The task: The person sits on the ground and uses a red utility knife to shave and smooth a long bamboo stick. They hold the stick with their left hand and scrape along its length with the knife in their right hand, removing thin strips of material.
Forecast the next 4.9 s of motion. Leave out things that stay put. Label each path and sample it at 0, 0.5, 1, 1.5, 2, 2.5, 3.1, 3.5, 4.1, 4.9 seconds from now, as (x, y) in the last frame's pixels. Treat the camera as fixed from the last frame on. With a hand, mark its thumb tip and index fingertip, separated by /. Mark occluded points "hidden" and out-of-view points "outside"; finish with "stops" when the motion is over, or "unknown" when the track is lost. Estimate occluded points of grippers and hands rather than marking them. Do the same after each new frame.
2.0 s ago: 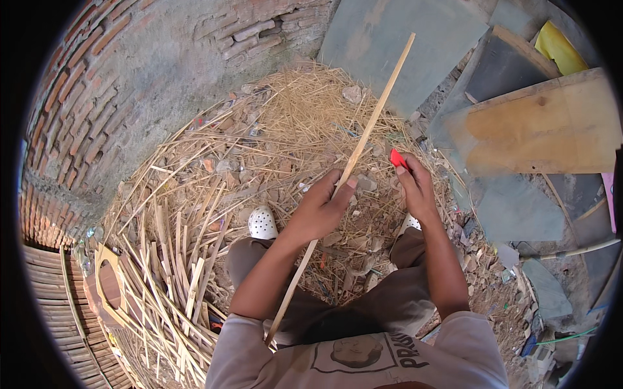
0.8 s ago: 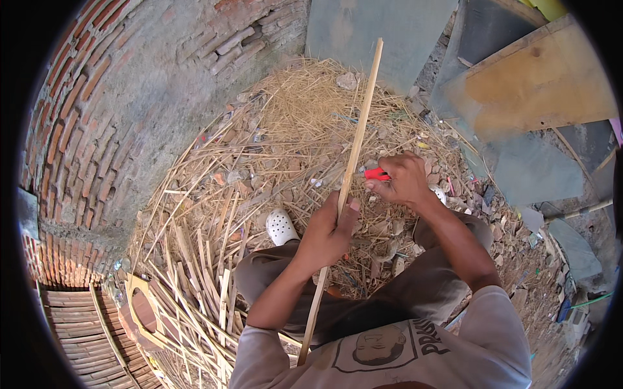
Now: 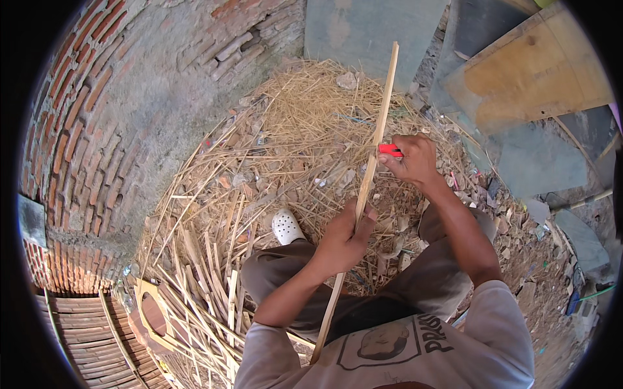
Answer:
long bamboo stick: (364, 193) (357, 205) (352, 236) (362, 177) (362, 183) (357, 195) (358, 226) (368, 250) (369, 194) (356, 208)
red utility knife: (395, 151) (385, 169) (384, 182) (389, 156) (394, 134) (390, 144) (397, 130) (445, 112) (394, 174) (382, 174)
left hand: (371, 211)/(367, 212) (364, 238)/(361, 238) (349, 274)/(356, 278) (370, 190)/(373, 188) (368, 198)/(364, 203) (368, 219)/(359, 221) (363, 274)/(360, 270) (358, 301)/(365, 292) (367, 206)/(378, 207) (366, 236)/(362, 225)
right hand: (373, 165)/(395, 158) (368, 179)/(389, 167) (368, 192)/(386, 180) (367, 175)/(392, 159) (371, 145)/(394, 142) (372, 151)/(394, 142) (382, 131)/(400, 130) (432, 105)/(440, 118) (378, 188)/(397, 174) (364, 187)/(387, 172)

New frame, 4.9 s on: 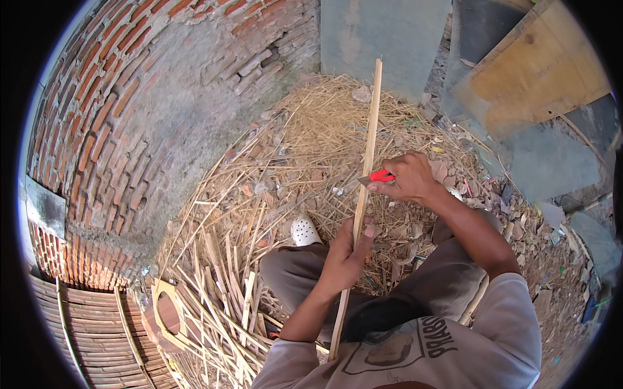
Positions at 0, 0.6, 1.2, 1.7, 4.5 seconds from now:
long bamboo stick: (361, 204) (371, 218) (377, 234) (371, 239) (361, 195)
red utility knife: (387, 175) (406, 138) (419, 121) (451, 119) (373, 218)
left hand: (371, 230)/(368, 220) (382, 253)/(375, 238) (379, 289)/(377, 273) (359, 288)/(372, 291) (364, 204)/(368, 221)
right hand: (370, 186)/(392, 174) (386, 146)/(408, 143) (403, 124)/(420, 125) (435, 109)/(450, 130) unknown

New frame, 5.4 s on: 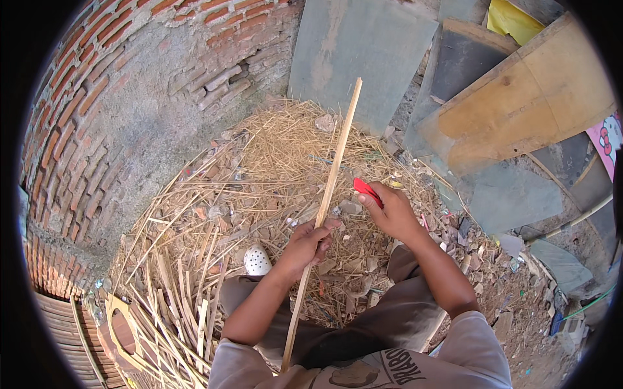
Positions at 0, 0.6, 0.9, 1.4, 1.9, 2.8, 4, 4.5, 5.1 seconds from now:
long bamboo stick: (321, 218) (325, 223) (326, 234) (323, 232) (328, 240) (367, 289) (337, 273) (355, 281) (348, 280)
red utility knife: (371, 193) (353, 211) (364, 194) (351, 212) (362, 199) (410, 154) (388, 164) (432, 157) (403, 169)
left hand: (328, 227)/(339, 224) (332, 232)/(338, 236) (333, 247)/(336, 247) (329, 251)/(333, 249) (331, 263)/(336, 257) (336, 357)/(342, 349) (331, 336)/(337, 321) (338, 343)/(348, 332) (335, 342)/(340, 334)
right hand: (361, 198)/(367, 191) (337, 218)/(358, 210) (344, 203)/(365, 200) (328, 226)/(349, 215) (341, 208)/(364, 202) (394, 147)/(405, 162) (372, 162)/(388, 166) (419, 145)/(420, 165) (387, 170)/(401, 170)

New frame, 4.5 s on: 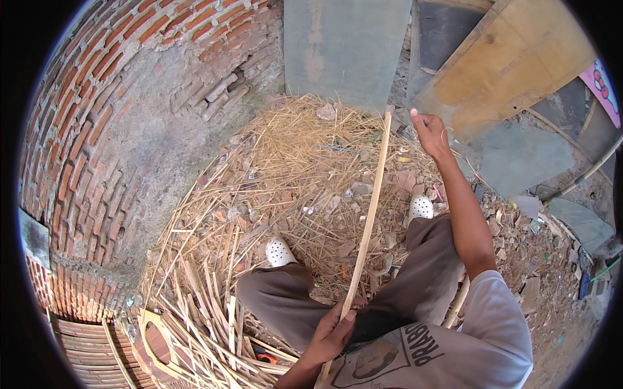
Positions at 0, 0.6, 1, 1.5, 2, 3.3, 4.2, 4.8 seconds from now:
long bamboo stick: (363, 249) (358, 250) (364, 258) (321, 214) (321, 214) (330, 225) (322, 221) (328, 223)
red utility knife: (423, 123) (397, 138) (424, 120) (346, 212) (348, 203) (360, 160) (351, 218) (350, 181)
left hand: (353, 313)/(363, 302) (351, 313)/(356, 305) (356, 319)/(366, 312) (319, 240)/(335, 237) (323, 243)/(335, 236) (333, 273)/(342, 263) (323, 248)/(334, 241) (331, 253)/(336, 240)
right hand: (407, 113)/(414, 133) (380, 140)/(396, 140) (406, 108)/(417, 130) (330, 230)/(355, 213) (332, 216)/(356, 202) (339, 181)/(363, 167) (335, 230)/(361, 217) (330, 205)/(357, 189)

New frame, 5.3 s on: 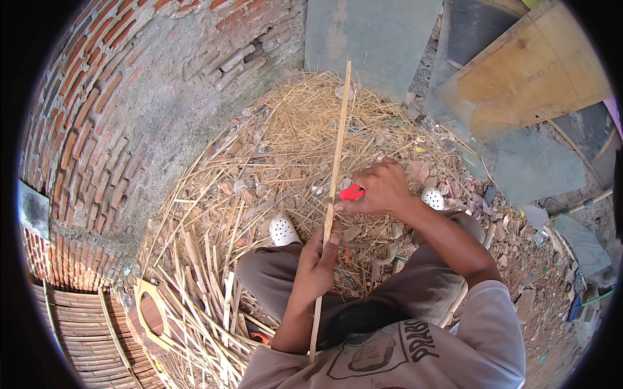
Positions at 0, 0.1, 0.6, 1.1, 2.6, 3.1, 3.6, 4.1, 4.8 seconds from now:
long bamboo stick: (331, 206) (331, 207) (346, 224) (361, 239) (341, 208) (344, 213) (342, 228) (340, 221) (348, 237)
red utility knife: (357, 192) (359, 188) (385, 136) (410, 113) (367, 200) (374, 178) (377, 193) (368, 208) (387, 149)
left hand: (335, 240)/(339, 228) (336, 241)/(339, 230) (346, 269)/(351, 254) (352, 293)/(358, 277) (342, 237)/(350, 221) (343, 250)/(351, 233) (340, 262)/(350, 249) (341, 256)/(346, 239) (343, 281)/(349, 262)
right hand: (340, 210)/(367, 192) (340, 205)/(368, 188) (361, 146)/(387, 144) (391, 113)/(411, 122) (347, 220)/(375, 199) (354, 190)/(381, 173) (357, 206)/(384, 192) (350, 221)/(378, 203) (364, 161)/(392, 154)

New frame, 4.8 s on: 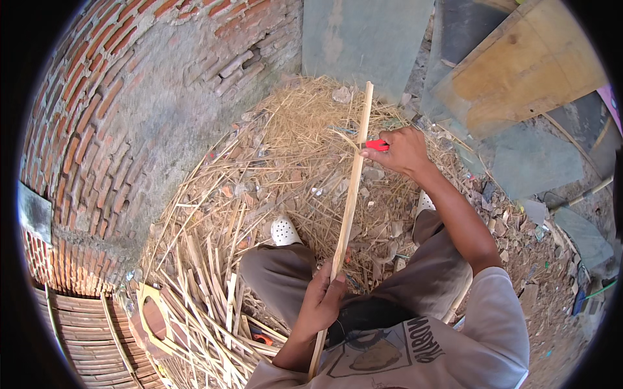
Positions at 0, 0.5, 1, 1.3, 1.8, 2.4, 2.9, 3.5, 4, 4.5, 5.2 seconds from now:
long bamboo stick: (346, 230) (359, 241) (337, 223) (340, 217) (341, 219) (353, 236) (385, 256) (333, 204) (338, 209) (341, 215) (363, 248)
red utility knife: (382, 146) (407, 107) (382, 178) (367, 213) (371, 196) (393, 135) (432, 108) (365, 199) (363, 194) (368, 177) (414, 116)
left hand: (342, 273)/(348, 255) (350, 303)/(356, 283) (332, 248)/(341, 237) (335, 242)/(342, 228) (339, 249)/(342, 229) (344, 281)/(349, 264) (356, 305)/(364, 286) (331, 220)/(340, 208) (339, 233)/(344, 218) (341, 247)/(347, 229) (350, 299)/(358, 284)
right hand: (360, 157)/(387, 150) (394, 105)/(413, 118) (363, 185)/(390, 184) (348, 228)/(374, 210) (351, 215)/(376, 198) (371, 143)/(397, 145) (414, 100)/(430, 119) (346, 217)/(373, 202) (346, 202)/(371, 187) (350, 191)/(373, 171) (395, 115)/(417, 125)

